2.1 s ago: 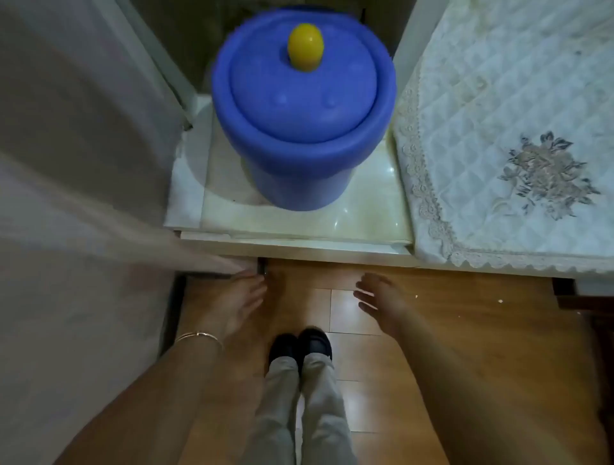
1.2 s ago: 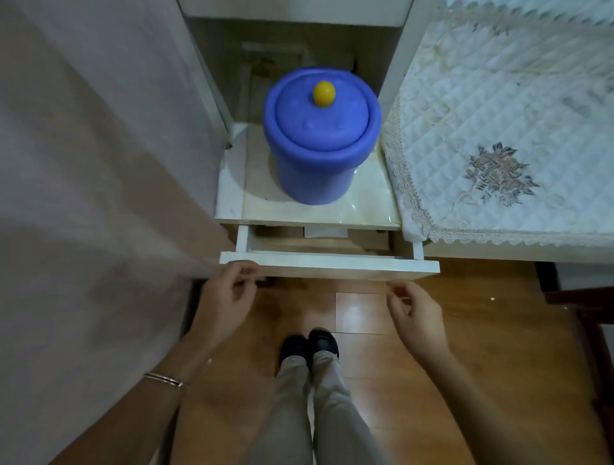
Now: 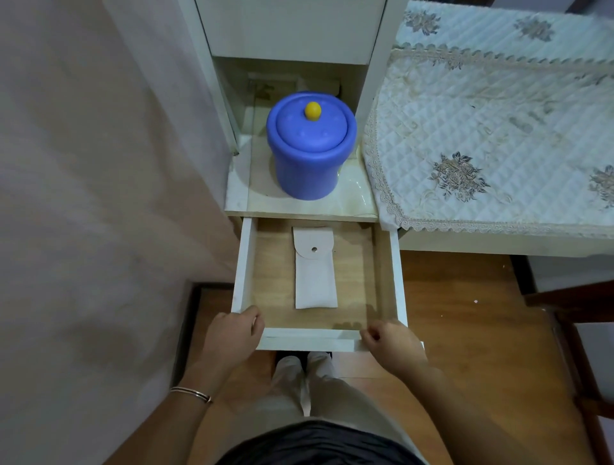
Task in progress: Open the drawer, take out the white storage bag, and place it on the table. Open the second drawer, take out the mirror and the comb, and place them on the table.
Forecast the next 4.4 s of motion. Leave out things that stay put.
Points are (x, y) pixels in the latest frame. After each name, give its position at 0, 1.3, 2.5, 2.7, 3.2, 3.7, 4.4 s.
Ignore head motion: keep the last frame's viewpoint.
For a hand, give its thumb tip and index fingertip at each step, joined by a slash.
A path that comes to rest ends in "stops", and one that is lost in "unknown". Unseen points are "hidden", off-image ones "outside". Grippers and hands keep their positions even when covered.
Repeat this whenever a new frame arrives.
small white drawer with wooden bottom: (319, 288) (319, 288) (317, 291) (319, 283) (318, 283) (313, 250) (309, 233)
white storage pouch: (315, 268) (355, 252) (428, 152) (429, 158) stops
left hand: (258, 313)/(255, 322) (265, 302)/(235, 269) (276, 296)/(239, 276) (270, 317)/(256, 301) (269, 345)/(267, 337) (269, 267)/(265, 228) (273, 233)/(268, 210)
right hand: (364, 327)/(374, 346) (359, 268)/(372, 259) (405, 181)/(429, 160) (368, 300)/(368, 289) (364, 350)/(370, 346) (359, 267)/(368, 231) (364, 235)/(363, 208)

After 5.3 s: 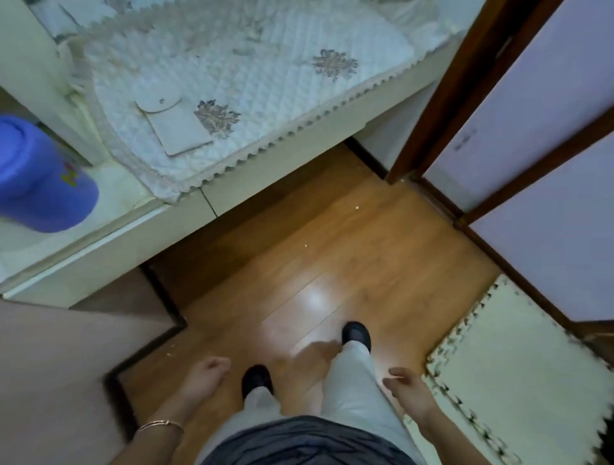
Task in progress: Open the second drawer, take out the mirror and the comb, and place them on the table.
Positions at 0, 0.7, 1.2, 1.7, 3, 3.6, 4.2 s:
wide white drawer: (288, 161) (288, 161) (288, 161) hidden (311, 137) (330, 158) (341, 183)
left hand: (229, 361)/(233, 364) (313, 275)/(317, 276) (303, 201)/(308, 203) (313, 210)/(313, 214) (277, 170)/(273, 164) (308, 199)/(315, 211) (326, 224)/(328, 239)
right hand: (385, 383)/(388, 377) (437, 222)/(433, 224) (419, 175)/(418, 180) (374, 156)/(371, 160) (349, 118)/(340, 116) (377, 156)/(387, 164) (393, 182)/(410, 183)

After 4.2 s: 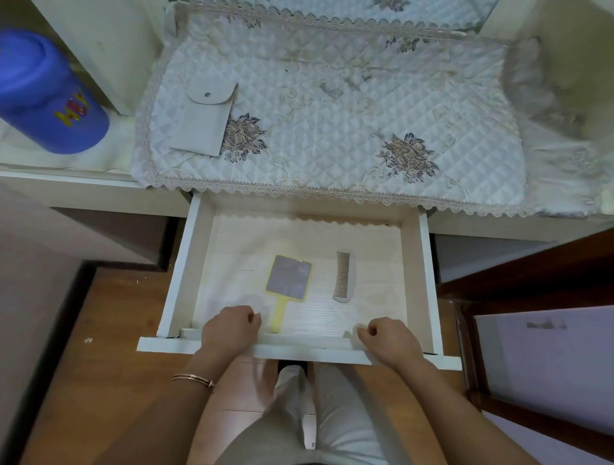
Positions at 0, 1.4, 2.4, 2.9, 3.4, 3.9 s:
wide white drawer: (305, 283) (305, 283) (305, 283) (302, 279) (306, 240) (311, 219)
yellow hand mirror: (287, 283) (268, 134) (255, 123) stops
small white comb: (343, 276) (335, 161) (317, 135) stops
left hand: (256, 309)/(250, 324) (249, 150)/(256, 158) (257, 275)/(264, 273) (253, 358)/(253, 347) (257, 260)/(255, 232) (257, 208)/(262, 175)
right hand: (363, 325)/(375, 345) (338, 165)/(338, 170) (352, 275)/(354, 273) (365, 353)/(372, 344) (372, 265)/(373, 236) (379, 223)/(367, 187)

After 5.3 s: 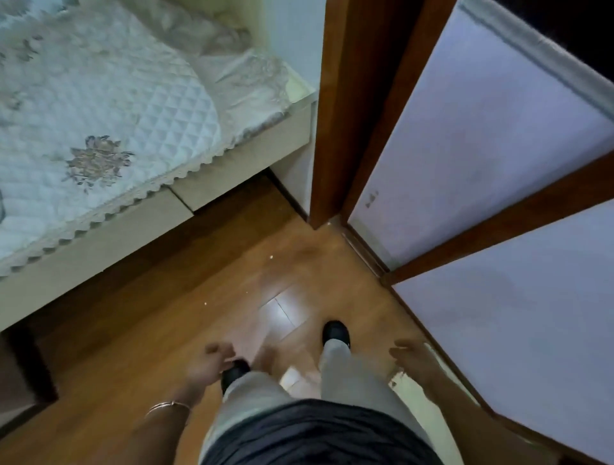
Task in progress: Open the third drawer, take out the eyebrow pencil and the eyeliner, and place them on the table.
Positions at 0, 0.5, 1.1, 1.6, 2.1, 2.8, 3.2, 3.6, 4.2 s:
small white drawer with wooden bottom: (245, 165) (245, 165) (245, 165) (257, 159) (261, 168) (268, 159) (285, 175) (279, 174) (251, 160)
dark eyeliner pen: hidden hidden hidden hidden hidden (227, 212) (227, 212) (227, 212) (215, 206)
thin silver eyebrow pencil: hidden hidden hidden hidden hidden (239, 202) (239, 202) (239, 202) (237, 188)
left hand: (228, 346)/(232, 349) (230, 307)/(235, 310) (225, 234)/(229, 234) (216, 203)/(217, 198) (243, 224)/(243, 214) (253, 200)/(243, 205) (272, 236)/(277, 245) (259, 233)/(265, 234) (232, 219)/(221, 222)
right hand: (392, 354)/(396, 348) (381, 252)/(378, 251) (326, 196)/(325, 192) (278, 162)/(275, 154) (307, 183)/(299, 183) (310, 160)/(312, 161) (336, 193)/(346, 196) (325, 192)/(339, 194) (236, 201)/(239, 201)

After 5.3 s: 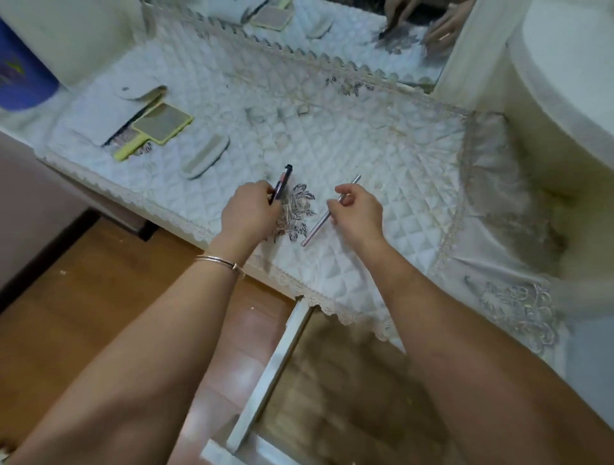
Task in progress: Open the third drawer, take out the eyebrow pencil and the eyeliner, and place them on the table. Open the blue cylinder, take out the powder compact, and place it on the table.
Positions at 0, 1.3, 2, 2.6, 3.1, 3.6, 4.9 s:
small white drawer with wooden bottom: (350, 403) (367, 457) (394, 365) (398, 346) (400, 369) (400, 369) hidden
thin silver eyebrow pencil: (331, 211) (321, 203) stops
left hand: (275, 198)/(272, 196) outside (319, 346)/(344, 299) (334, 324)/(353, 293) (181, 451)/(186, 439) outside outside
right hand: (330, 199)/(333, 189) outside (432, 411)/(466, 350) (438, 370)/(462, 332) (317, 392)/(313, 358) (168, 365)/(180, 358) outside/(4, 249)

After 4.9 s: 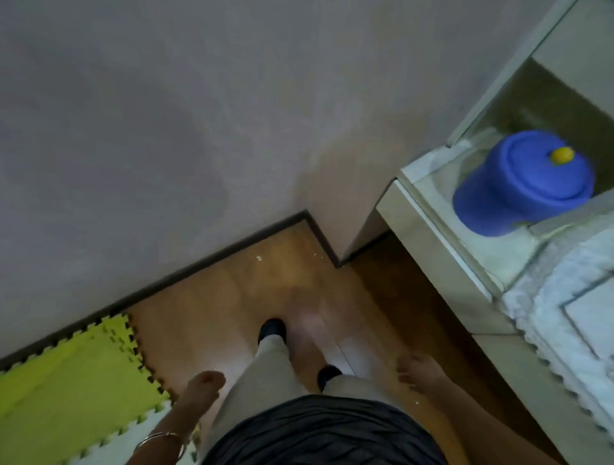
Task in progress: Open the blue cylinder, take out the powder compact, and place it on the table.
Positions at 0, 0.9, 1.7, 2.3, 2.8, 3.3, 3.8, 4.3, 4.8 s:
blue lid with yellow knob: (549, 166) (549, 166) (547, 161) (525, 271) (518, 274) stops
round white powder compact: hidden hidden hidden (541, 177) (525, 175) (524, 173) (582, 139) outside outside
left hand: (225, 379)/(223, 383) (376, 217)/(383, 217) (528, 159)/(535, 130) (510, 179)/(530, 130) (514, 175)/(531, 131) (519, 155)/(534, 136) (522, 152)/(532, 134) (519, 158)/(519, 140) (520, 167)/(529, 130)
right hand: (400, 362)/(396, 364) (447, 318)/(442, 317) (566, 145)/(574, 152) (535, 261)/(560, 268) (517, 167)/(530, 173) (509, 172)/(529, 175) (576, 129)/(597, 138) outside outside

